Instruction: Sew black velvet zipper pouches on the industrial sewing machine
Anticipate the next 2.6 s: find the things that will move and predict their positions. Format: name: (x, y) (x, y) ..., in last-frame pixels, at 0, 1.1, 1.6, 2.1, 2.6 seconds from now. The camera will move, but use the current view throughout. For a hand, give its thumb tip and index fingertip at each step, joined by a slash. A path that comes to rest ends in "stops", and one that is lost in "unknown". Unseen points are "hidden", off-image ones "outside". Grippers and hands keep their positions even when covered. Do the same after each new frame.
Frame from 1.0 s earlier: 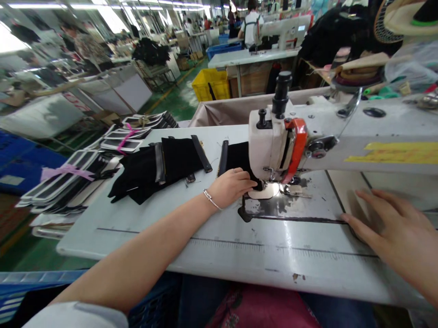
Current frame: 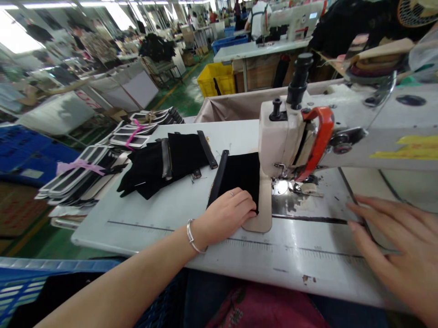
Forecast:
black velvet zipper pouch: (237, 179) (238, 192) (239, 191) (239, 189) (181, 224)
beige rounded panel: (264, 196) (264, 203) (265, 199) (265, 200) (202, 190)
left hand: (258, 212)/(255, 211) (250, 227)/(258, 225) (252, 224)/(252, 228) (248, 220)/(249, 220) (133, 205)/(137, 190)
right hand: (347, 228)/(343, 207) (282, 259)/(263, 237) (282, 257)/(266, 243) (282, 255)/(265, 235) (236, 225)/(226, 190)

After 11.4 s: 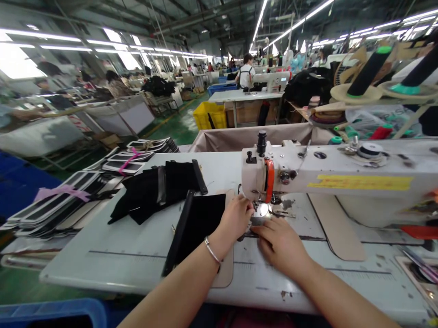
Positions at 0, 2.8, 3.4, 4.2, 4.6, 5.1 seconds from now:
black velvet zipper pouch: (196, 228) (196, 228) (196, 228) (196, 228) (204, 225) (234, 198)
beige rounded panel: (227, 255) (227, 255) (227, 255) (227, 255) (227, 235) (258, 212)
left hand: (251, 210)/(252, 212) (262, 234)/(268, 238) (259, 213)/(259, 228) (239, 198)/(246, 194) (213, 266)/(225, 240) (257, 231)/(257, 219)

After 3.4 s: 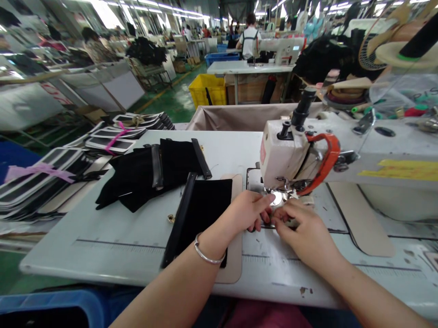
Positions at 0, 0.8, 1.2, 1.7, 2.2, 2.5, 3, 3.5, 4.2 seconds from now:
black velvet zipper pouch: (202, 214) (202, 214) (207, 212) (242, 183) (243, 183) (244, 179) (244, 178) (245, 178) (246, 182)
beige rounded panel: (235, 244) (235, 244) (236, 226) (272, 201) stops
black velvet zipper pouch: (183, 160) (183, 160) (183, 160) (183, 160) (183, 160) (183, 160) (183, 160) (183, 160) (202, 153)
left hand: (272, 201)/(271, 217) (248, 183)/(255, 179) (220, 257)/(233, 230) (269, 219)/(268, 207) (263, 215)/(269, 215) (267, 210)/(271, 210) (269, 210)/(272, 209) (267, 207)/(271, 206) (223, 168)/(222, 158)
right hand: (276, 215)/(277, 221) (279, 213)/(269, 204) (245, 313)/(227, 273) (281, 229)/(271, 217) (281, 228)/(272, 217) (283, 224)/(276, 213) (286, 224)/(275, 211) (285, 220)/(276, 210) (284, 223)/(271, 210)

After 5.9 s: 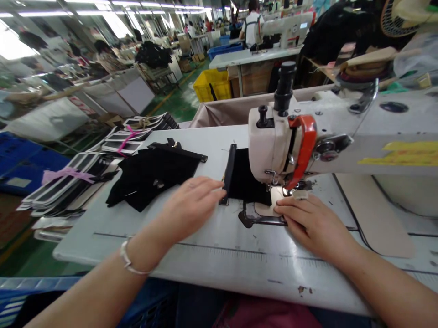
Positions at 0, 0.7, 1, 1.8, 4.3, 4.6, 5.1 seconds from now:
black velvet zipper pouch: (243, 176) (240, 175) (242, 171) (241, 164) (231, 120) hidden hidden
beige rounded panel: (375, 214) (375, 214) (375, 214) (375, 214) (367, 199) (358, 206) (362, 198)
left hand: (212, 198)/(224, 192) (263, 209)/(270, 209) (264, 204)/(268, 204) (261, 190)/(268, 193) (251, 175)/(258, 170) (247, 190)/(252, 181) (249, 191)/(255, 183)
right hand: (287, 217)/(275, 210) (283, 221)/(271, 209) (283, 220)/(270, 204) (280, 214)/(271, 195) (363, 210)/(373, 191) (365, 206)/(378, 188) (373, 204)/(370, 186)

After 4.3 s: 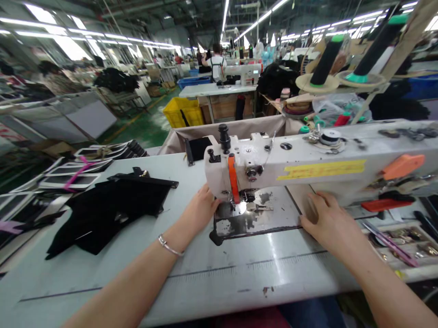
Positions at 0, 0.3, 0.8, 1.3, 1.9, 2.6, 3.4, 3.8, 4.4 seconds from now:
black velvet zipper pouch: (125, 200) (125, 200) (125, 200) (125, 200) (125, 200) (125, 200) (132, 199) (127, 192) (196, 268)
beige rounded panel: (305, 202) (300, 210) (300, 203) (253, 278) (241, 266) (239, 265) (242, 263) (243, 271) (243, 271)
left hand: (220, 196)/(226, 190) (218, 210)/(222, 202) (219, 211)/(224, 202) (224, 228)/(238, 224) (225, 227)/(237, 223) (226, 224)/(238, 223) (152, 214)/(165, 199) (120, 189)/(125, 171) (208, 217)/(214, 214)
right hand: (305, 212)/(309, 195) (305, 208)/(311, 193) (308, 206)/(305, 192) (269, 287)/(259, 270) (258, 236)/(240, 230) (259, 234)/(241, 229) (257, 237)/(242, 229) (256, 235)/(241, 229) (248, 235)/(234, 231)

